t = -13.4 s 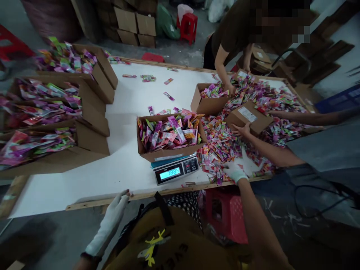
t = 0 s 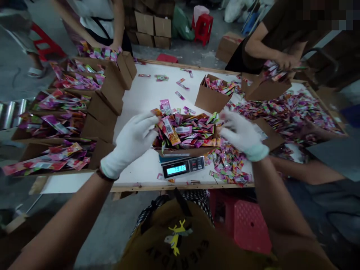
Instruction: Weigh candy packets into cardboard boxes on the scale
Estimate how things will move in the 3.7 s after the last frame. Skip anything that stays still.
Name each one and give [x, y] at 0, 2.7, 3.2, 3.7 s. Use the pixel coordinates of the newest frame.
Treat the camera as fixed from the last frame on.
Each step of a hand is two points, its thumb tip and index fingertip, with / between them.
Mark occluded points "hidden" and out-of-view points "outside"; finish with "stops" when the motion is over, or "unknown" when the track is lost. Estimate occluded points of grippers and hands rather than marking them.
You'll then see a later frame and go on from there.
cardboard box of candy packets: [56, 158] hidden [64, 150] [64, 150]
right hand: [216, 129]/[217, 117] [220, 136]/[223, 132] unknown

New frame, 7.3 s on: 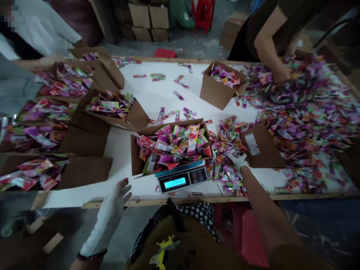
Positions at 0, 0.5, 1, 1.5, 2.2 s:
handful of candy packets: [231, 152] [243, 143] hidden hidden hidden
pink candy packet: hidden hidden hidden [189, 137] [206, 158]
left hand: [122, 182]/[126, 182] [130, 189]/[132, 187] [116, 200]/[122, 196] [118, 206]/[124, 199] [126, 204]/[133, 196]
right hand: [226, 153]/[240, 151] [244, 151]/[240, 147] unknown

